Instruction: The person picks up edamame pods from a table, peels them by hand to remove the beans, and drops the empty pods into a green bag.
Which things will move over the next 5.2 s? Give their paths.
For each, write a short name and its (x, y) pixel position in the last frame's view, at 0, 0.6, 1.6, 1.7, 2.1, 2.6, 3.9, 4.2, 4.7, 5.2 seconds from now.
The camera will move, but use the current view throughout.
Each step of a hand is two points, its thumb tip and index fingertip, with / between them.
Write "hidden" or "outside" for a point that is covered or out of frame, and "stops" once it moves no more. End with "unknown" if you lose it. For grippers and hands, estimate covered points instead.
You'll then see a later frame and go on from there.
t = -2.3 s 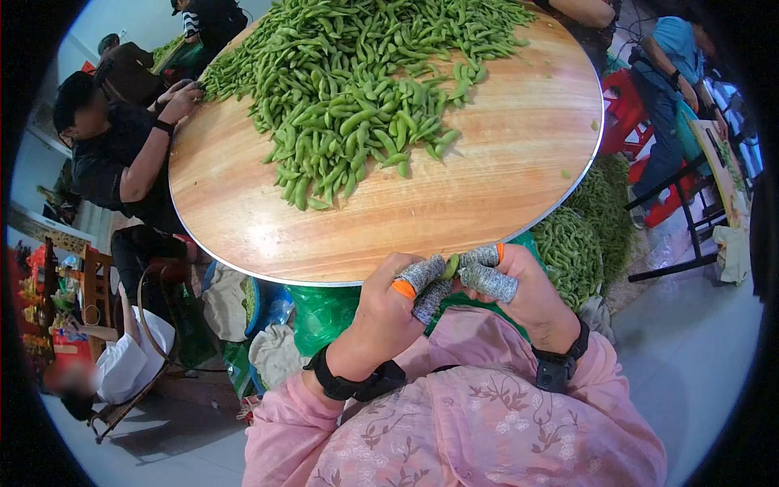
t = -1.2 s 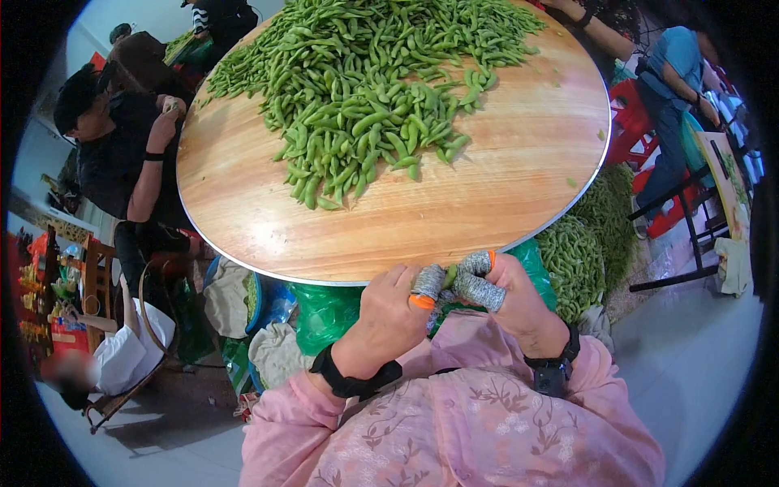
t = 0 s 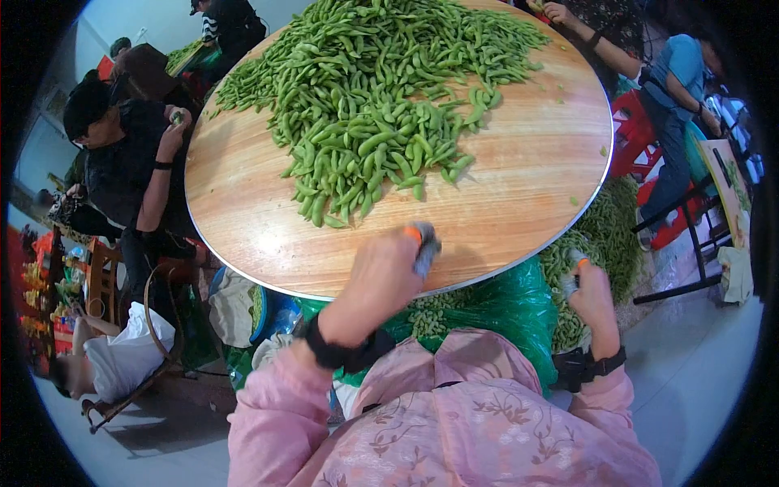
green edamame pod: (419, 191) (458, 256) (470, 293) (469, 292) (466, 297) (450, 314) hidden hidden hidden hidden
green edamame pod: (410, 183) (410, 183) (410, 183) (410, 183) (410, 183) (410, 183) (412, 249) (426, 263) (455, 293) (461, 287)
left hand: (430, 248)/(422, 236) (448, 272)/(447, 275) (461, 306)/(459, 317) (463, 314)/(461, 316) (461, 315)/(458, 301) (437, 322)/(443, 318) (402, 263)/(399, 250) (416, 273)/(416, 263) (452, 312)/(455, 297) (433, 319)/(443, 294)
right hand: (568, 284)/(568, 277) (480, 279)/(470, 270) (478, 299)/(464, 301) (476, 296)/(466, 300) (470, 307)/(464, 306) (466, 324)/(452, 312) (503, 287)/(497, 274) (474, 287)/(466, 261) (467, 285)/(458, 274) (471, 301)/(458, 298)

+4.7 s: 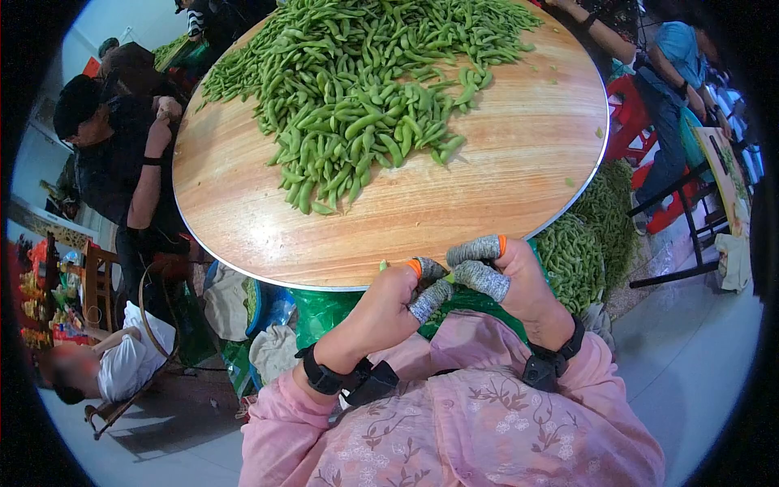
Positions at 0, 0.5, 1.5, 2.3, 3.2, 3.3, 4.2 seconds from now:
green edamame pod: hidden hidden hidden hidden (429, 226) (432, 235) (441, 259)
left hand: (446, 298)/(449, 283) (427, 307)/(436, 280) (441, 289)/(440, 297) (352, 125)/(346, 119) (411, 243)/(407, 229) (419, 259)/(420, 244) (417, 294)/(415, 279)
right hand: (462, 270)/(452, 259) (466, 287)/(453, 284) (456, 301)/(446, 289) (562, 271)/(561, 255) (450, 228)/(428, 213) (446, 237)/(427, 220) (450, 267)/(446, 276)

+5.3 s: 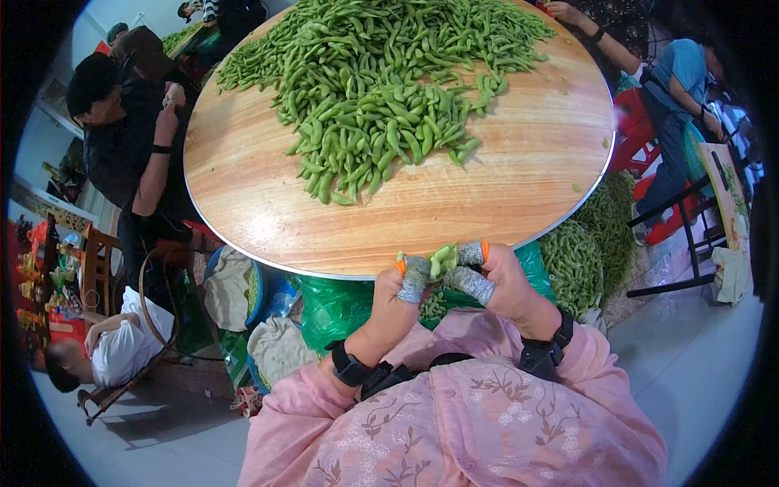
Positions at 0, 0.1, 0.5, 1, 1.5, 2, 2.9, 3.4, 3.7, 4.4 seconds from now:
green edamame pod: (443, 259) (441, 263) (443, 255) (441, 262) (443, 278) hidden hidden hidden hidden hidden
green edamame pod: hidden hidden hidden hidden hidden hidden (475, 222) (478, 257) (463, 244) (460, 256)
left hand: (428, 267)/(436, 278) (415, 257)/(430, 270) (443, 264)/(447, 266) (436, 279)/(439, 275) (438, 275)/(443, 268) (394, 160)/(410, 136) (461, 263)/(466, 247) (461, 265)/(464, 252) (459, 280)/(458, 268) (456, 283)/(452, 277)
right hand: (448, 279)/(440, 272) (449, 280)/(441, 273) (458, 274)/(458, 268) (457, 276)/(454, 271) (460, 291)/(458, 282) (584, 263)/(580, 250) (499, 224)/(474, 221) (497, 255)/(479, 240) (485, 255)/(473, 247) (475, 259)/(462, 261)

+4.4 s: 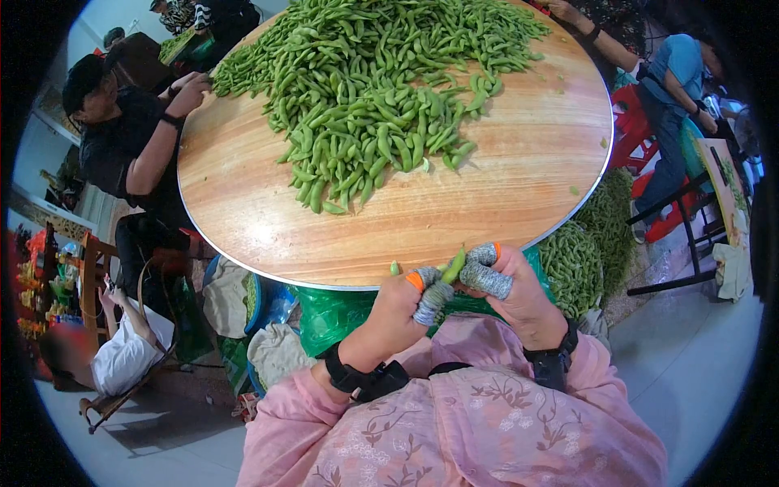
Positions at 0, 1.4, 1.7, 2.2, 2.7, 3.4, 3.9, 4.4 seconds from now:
green edamame pod: hidden hidden hidden hidden (444, 214) (483, 233) (472, 267) (438, 251)
left hand: (451, 293)/(446, 288) (445, 283)/(440, 283) (436, 283)/(447, 283) (451, 317)/(460, 299) (436, 281)/(433, 265) (473, 242)/(467, 231) (447, 244)/(457, 248) (441, 263)/(450, 281)
right hand: (469, 270)/(456, 272) (454, 292)/(449, 286) (458, 295)/(452, 289) (541, 192)/(536, 172) (484, 208)/(477, 194) (460, 268)/(445, 243) (480, 263)/(471, 244) (485, 253)/(477, 228)

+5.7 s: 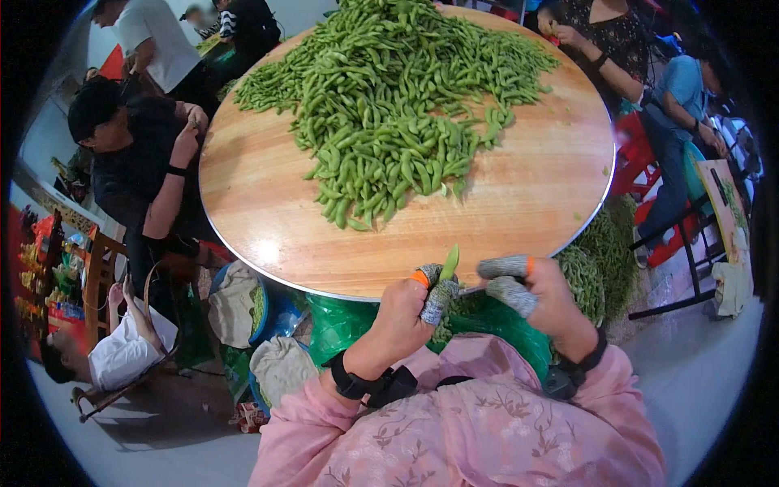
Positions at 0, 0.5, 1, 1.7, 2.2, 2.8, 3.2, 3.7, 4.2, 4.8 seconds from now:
green edamame pod: (449, 264) (465, 271) (469, 268) (456, 276) (459, 279) (450, 284) (453, 285) (458, 311) (473, 292) (472, 284)
left hand: (450, 291)/(450, 282) (449, 302)/(444, 286) (458, 308)/(455, 290) (447, 294)/(449, 293) (444, 302)/(442, 294) (444, 281)/(447, 274) (448, 294)/(447, 273) (447, 325)/(442, 312) (463, 311)/(460, 292) (456, 307)/(456, 291)
right hand: (491, 287)/(486, 271) (478, 283)/(465, 288) (476, 277)/(473, 275) (455, 291)/(453, 286) (465, 288)/(468, 293) (454, 304)/(446, 289) (469, 302)/(460, 288) (470, 320)/(456, 304) (481, 294)/(472, 280) (477, 292)/(466, 294)

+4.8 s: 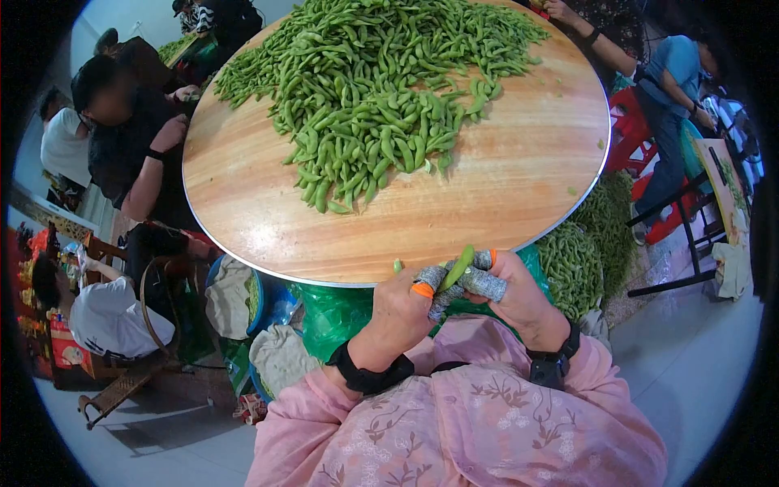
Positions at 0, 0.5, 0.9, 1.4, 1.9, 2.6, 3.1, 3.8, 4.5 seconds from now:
green edamame pod: (459, 267) (449, 274) (546, 237) (470, 185) (436, 185) hidden hidden hidden hidden
left hand: (443, 291)/(442, 274) (447, 297)/(442, 287) (406, 251)/(408, 227) (438, 275)/(441, 250) (431, 269)/(433, 251) (438, 233)/(438, 225) (422, 142)/(414, 143) (412, 152)/(413, 149) (448, 268)/(449, 246)
right hand: (463, 275)/(453, 277) (455, 286)/(448, 282) (550, 244)/(544, 238) (494, 187)/(485, 175) (451, 184)/(450, 177) (608, 269)/(606, 259) (561, 294)/(558, 285) (579, 279)/(578, 272) (486, 252)/(469, 241)

